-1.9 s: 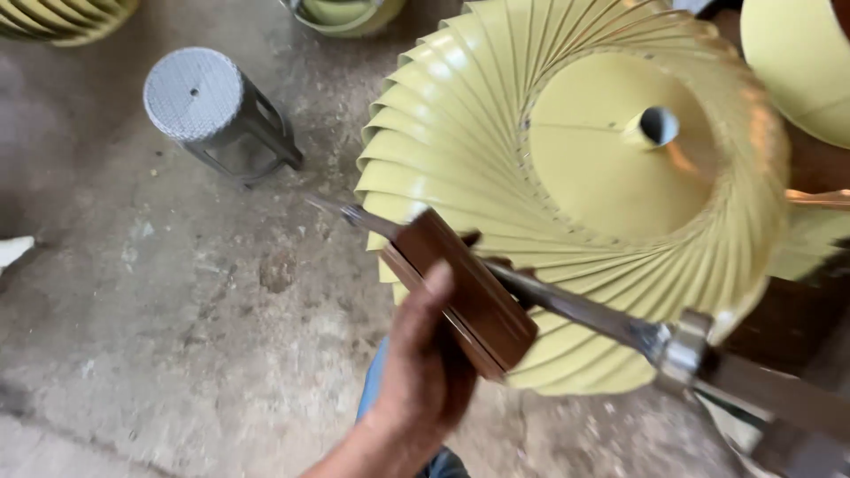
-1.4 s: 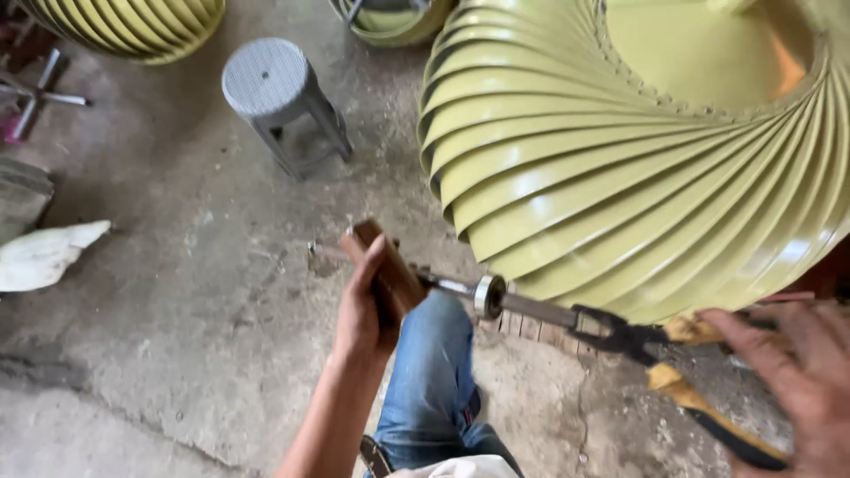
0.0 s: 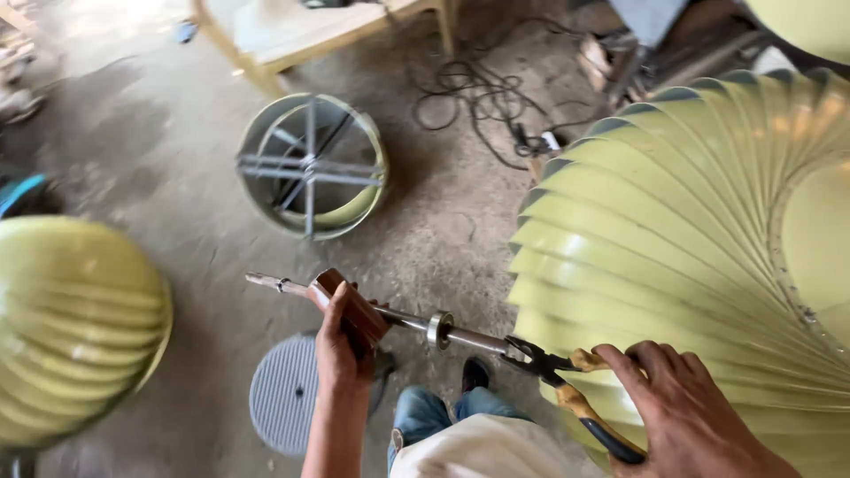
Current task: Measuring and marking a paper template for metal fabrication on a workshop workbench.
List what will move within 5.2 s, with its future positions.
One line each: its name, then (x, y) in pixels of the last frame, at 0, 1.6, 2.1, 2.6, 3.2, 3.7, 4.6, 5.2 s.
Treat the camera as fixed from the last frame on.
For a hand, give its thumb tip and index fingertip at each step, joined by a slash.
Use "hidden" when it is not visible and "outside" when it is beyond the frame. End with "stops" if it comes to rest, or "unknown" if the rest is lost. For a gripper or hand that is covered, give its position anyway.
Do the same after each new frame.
brown metal cylinder sleeve: (351, 309) outside outside outside outside outside stops
steel shaft rod: (392, 316) outside outside outside outside outside outside outside
round steel ball bearing: (440, 329) outside outside outside outside outside outside outside
yellow and black pliers: (568, 385) hidden (608, 6) outside outside outside outside outside
left hand: (342, 294)/(355, 292) outside outside outside outside outside outside outside

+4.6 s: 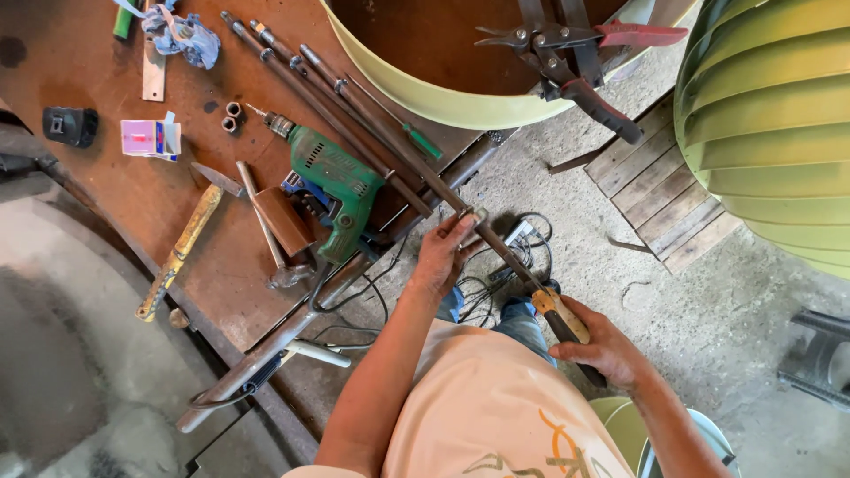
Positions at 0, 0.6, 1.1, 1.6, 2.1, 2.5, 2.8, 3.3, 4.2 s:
steel shaft rod: (418, 162) (410, 164) (381, 142) (358, 98) (364, 91) (356, 102) (356, 106) (352, 107) (342, 113)
round steel ball bearing: (474, 220) (471, 226) (433, 195) (391, 112) (415, 121) (407, 141) (402, 148) (401, 155) (399, 163)
yellow and black pliers: (555, 312) (569, 320) (487, 225) hidden hidden hidden hidden hidden hidden
left hand: (468, 222)/(475, 216) (460, 225)/(469, 220) (406, 192)/(434, 189) (343, 103)/(396, 98) (367, 112)/(418, 106) (358, 134)/(408, 121) (355, 141)/(405, 132) (351, 148)/(399, 141) (351, 152)/(398, 142)
right hand: (552, 354)/(553, 301) (587, 365)/(571, 323) (493, 255)/(489, 215) (449, 147)/(455, 122) (438, 152)/(452, 113) (425, 171)/(441, 135) (425, 179)/(439, 144) (422, 187)/(439, 152) (418, 198)/(436, 178)

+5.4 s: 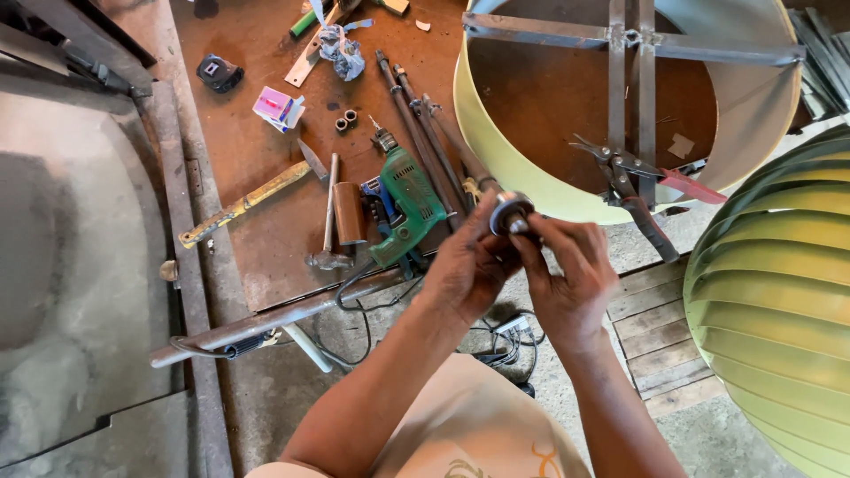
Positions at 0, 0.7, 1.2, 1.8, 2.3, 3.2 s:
round steel ball bearing: (510, 215) (501, 265) (498, 319) (475, 298) (482, 260) (289, 226)
left hand: (481, 195)/(509, 203) (504, 257)/(503, 264) (499, 300)/(499, 312) (470, 281)/(479, 297) (467, 234)/(483, 257) (304, 237)/(292, 229)
right hand: (518, 237)/(534, 221) (507, 273)/(527, 267) (525, 347)/(532, 347) (533, 371)/(532, 375) (536, 382)/(534, 387) (572, 419)/(569, 425)

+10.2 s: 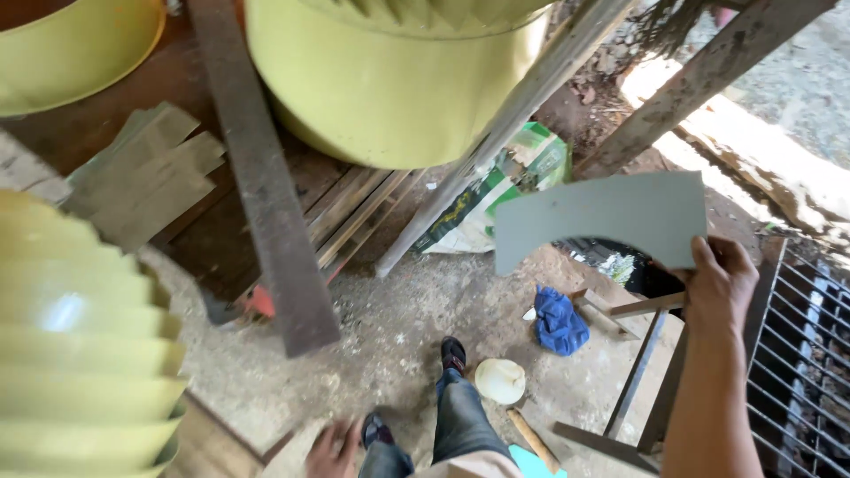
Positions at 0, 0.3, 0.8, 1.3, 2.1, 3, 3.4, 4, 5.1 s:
curved yellow-grey sheet template: (604, 212) (476, 344) outside outside outside outside outside outside outside
left hand: (359, 447)/(338, 427) (363, 414)/(361, 391) outside outside unknown
right hand: (700, 238)/(698, 238) (596, 321)/(596, 313) (413, 421)/(403, 401) outside outside outside outside outside outside

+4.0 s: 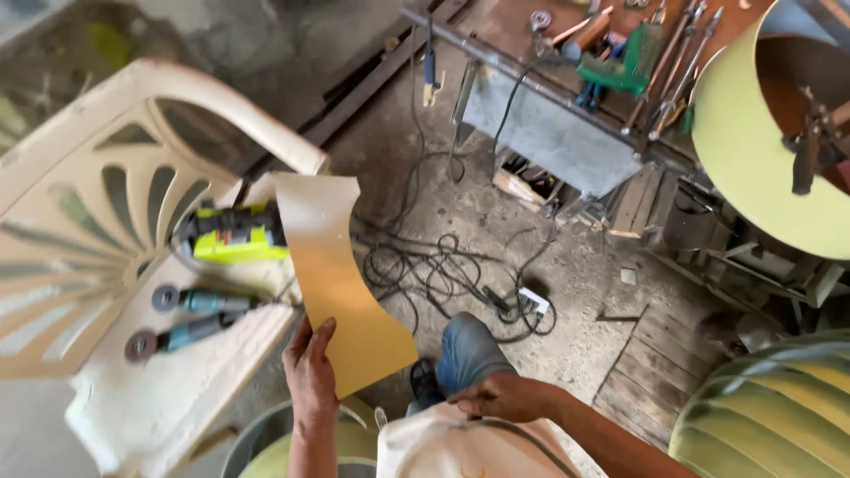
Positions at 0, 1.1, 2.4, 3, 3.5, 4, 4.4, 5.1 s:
round steel ball bearing: (541, 21) (541, 21) (541, 21) (541, 21) (541, 21) (535, 42) (581, 42) (639, 41)
curved yellow-grey sheet template: (332, 285) outside hidden outside outside outside outside outside
yellow-handled hammer: hidden outside (558, 14) outside outside stops
left hand: (328, 323)/(330, 304) (289, 7)/(300, 1) unknown
right hand: (462, 408)/(454, 406) outside outside outside outside (545, 20)/(549, 34) (562, 16)/(559, 23) outside

